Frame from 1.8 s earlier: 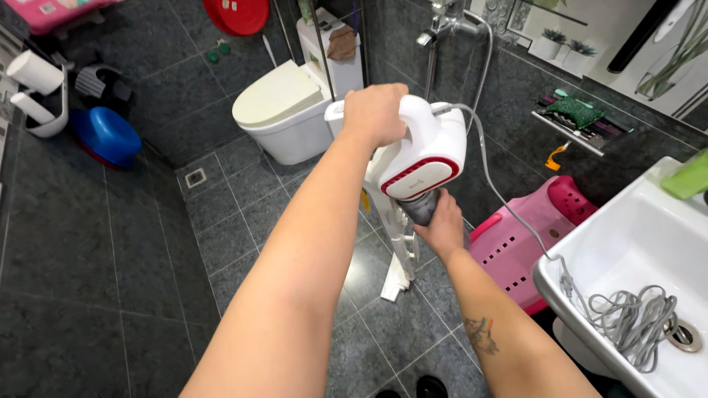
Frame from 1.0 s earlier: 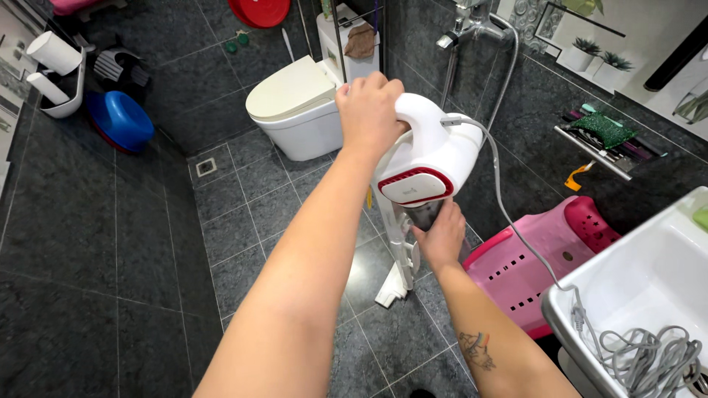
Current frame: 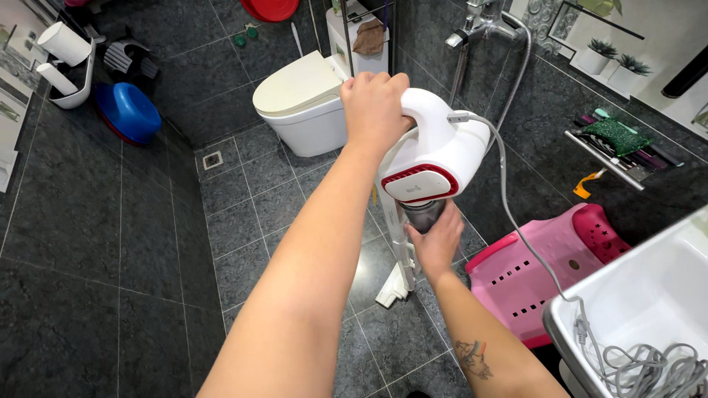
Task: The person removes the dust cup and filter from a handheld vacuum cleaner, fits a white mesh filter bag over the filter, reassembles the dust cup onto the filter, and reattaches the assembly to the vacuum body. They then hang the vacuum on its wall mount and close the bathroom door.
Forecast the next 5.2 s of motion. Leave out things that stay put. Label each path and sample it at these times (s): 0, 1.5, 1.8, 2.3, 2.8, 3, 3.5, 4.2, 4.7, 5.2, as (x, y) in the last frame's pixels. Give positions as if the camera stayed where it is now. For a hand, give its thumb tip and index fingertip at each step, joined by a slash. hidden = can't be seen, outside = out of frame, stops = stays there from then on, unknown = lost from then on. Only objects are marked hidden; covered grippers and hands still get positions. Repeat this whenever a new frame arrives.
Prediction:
white and red stick vacuum cleaner: (423, 177) (454, 200) (472, 212) (468, 219) (464, 214) (483, 222) (493, 208) (466, 213) (438, 188) (432, 175)
left hand: (407, 115)/(400, 94) (441, 143)/(430, 107) (456, 155)/(440, 100) (416, 182)/(419, 190) (412, 180)/(414, 186) (431, 185)/(430, 185) (440, 177)/(435, 178) (413, 195)/(410, 196) (394, 174)/(386, 180) (393, 137)/(370, 113)
right hand: (407, 229)/(450, 196) (450, 221)/(432, 227) (459, 223)/(441, 226) (453, 236)/(438, 237) (446, 233)/(431, 235) (446, 234)/(429, 235) (468, 230)/(448, 236) (426, 261)/(446, 236) (418, 232)/(430, 208) (418, 210)/(434, 182)

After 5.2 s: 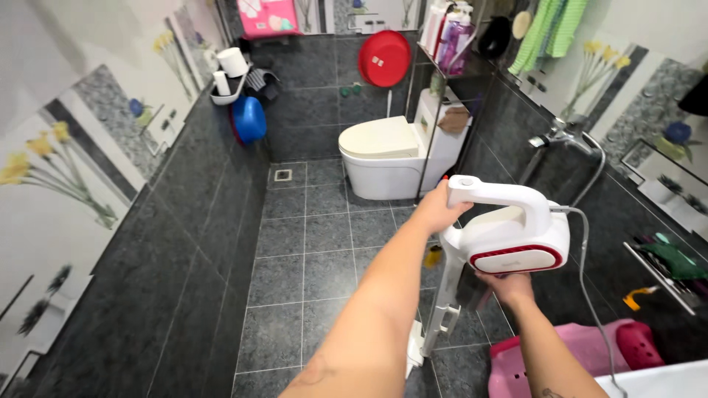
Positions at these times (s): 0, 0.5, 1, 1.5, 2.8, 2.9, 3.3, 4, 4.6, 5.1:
white and red stick vacuum cleaner: (496, 243) (479, 219) (486, 224) (493, 223) (486, 242) (488, 243) (495, 246) (501, 247) (499, 243) (505, 253)
bundled grey power cord: outside outside outside outside outside outside outside outside (560, 302) (516, 246)
left hand: (477, 202)/(461, 179) (461, 170)/(441, 155) (466, 178)/(445, 163) (469, 189)/(444, 173) (447, 212)/(430, 196) (448, 212)/(430, 195) (456, 217)/(437, 200) (463, 215)/(445, 198) (474, 216)/(455, 199) (491, 227)/(471, 209)
right hand: (473, 270)/(491, 252) (502, 333)/(501, 326) (548, 269)/(525, 269) (547, 221)/(520, 229) outside outside outside outside (522, 301)/(524, 301) (515, 262)/(524, 256)

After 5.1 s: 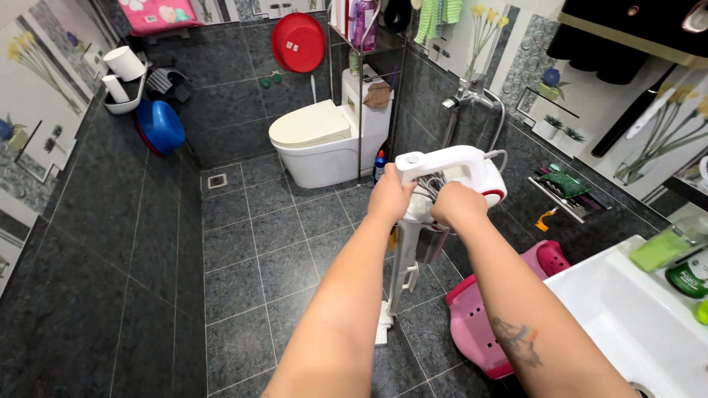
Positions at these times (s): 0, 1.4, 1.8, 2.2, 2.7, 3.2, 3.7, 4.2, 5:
white and red stick vacuum cleaner: (431, 205) (436, 204) (420, 211) (425, 214) (425, 207) (342, 165) (226, 164) (150, 208) (42, 297)
bundled grey power cord: (434, 193) (404, 213) (403, 231) (403, 237) (405, 235) (340, 202) (248, 195) (177, 236) (96, 303)
left hand: (416, 183)/(396, 171) (400, 204)/(384, 182) (392, 207)/(362, 185) (396, 205)/(390, 206) (394, 201)/(384, 196) (315, 171)/(307, 170) (207, 187)/(196, 196) (123, 242)/(108, 258) (24, 342)/(7, 374)
right hand: (441, 211)/(448, 203) (392, 227)/(402, 210) (435, 184)/(445, 151) (426, 184)/(435, 170) (433, 170)/(432, 159) (342, 128)/(336, 119) (214, 132)/(195, 124) (100, 176)/(73, 175) outside

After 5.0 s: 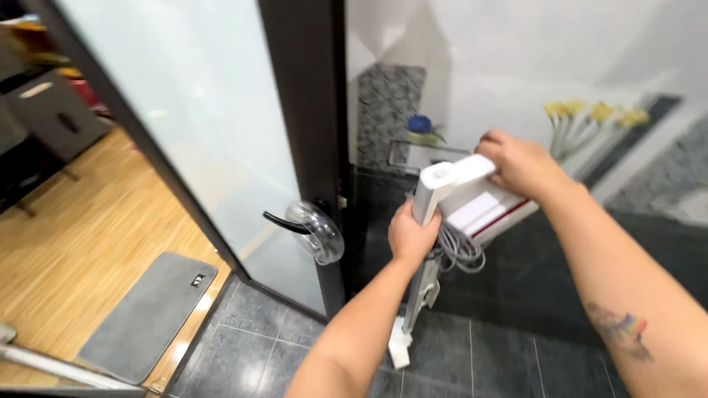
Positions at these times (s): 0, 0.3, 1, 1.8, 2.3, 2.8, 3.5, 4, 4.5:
white and red stick vacuum cleaner: (465, 216) (443, 201) (422, 186) (415, 177) stops
bundled grey power cord: (458, 247) (433, 232) (401, 207) (393, 202) hidden hidden (374, 184) stops
left hand: (437, 209)/(422, 203) (414, 198)/(400, 193) (395, 176)/(378, 177) (391, 167)/(347, 165) (393, 173)/(356, 153) (400, 168)/(363, 151) (414, 243)/(390, 212) (386, 275)/(361, 243) (366, 278)/(338, 253)
right hand: (488, 178)/(479, 161) (457, 158)/(450, 146) (428, 151)/(426, 134) (405, 148)/(415, 108) (409, 150)/(424, 110) (417, 146)/(436, 106) (415, 237)/(434, 218) (388, 278)/(394, 240) (371, 276)/(377, 243)

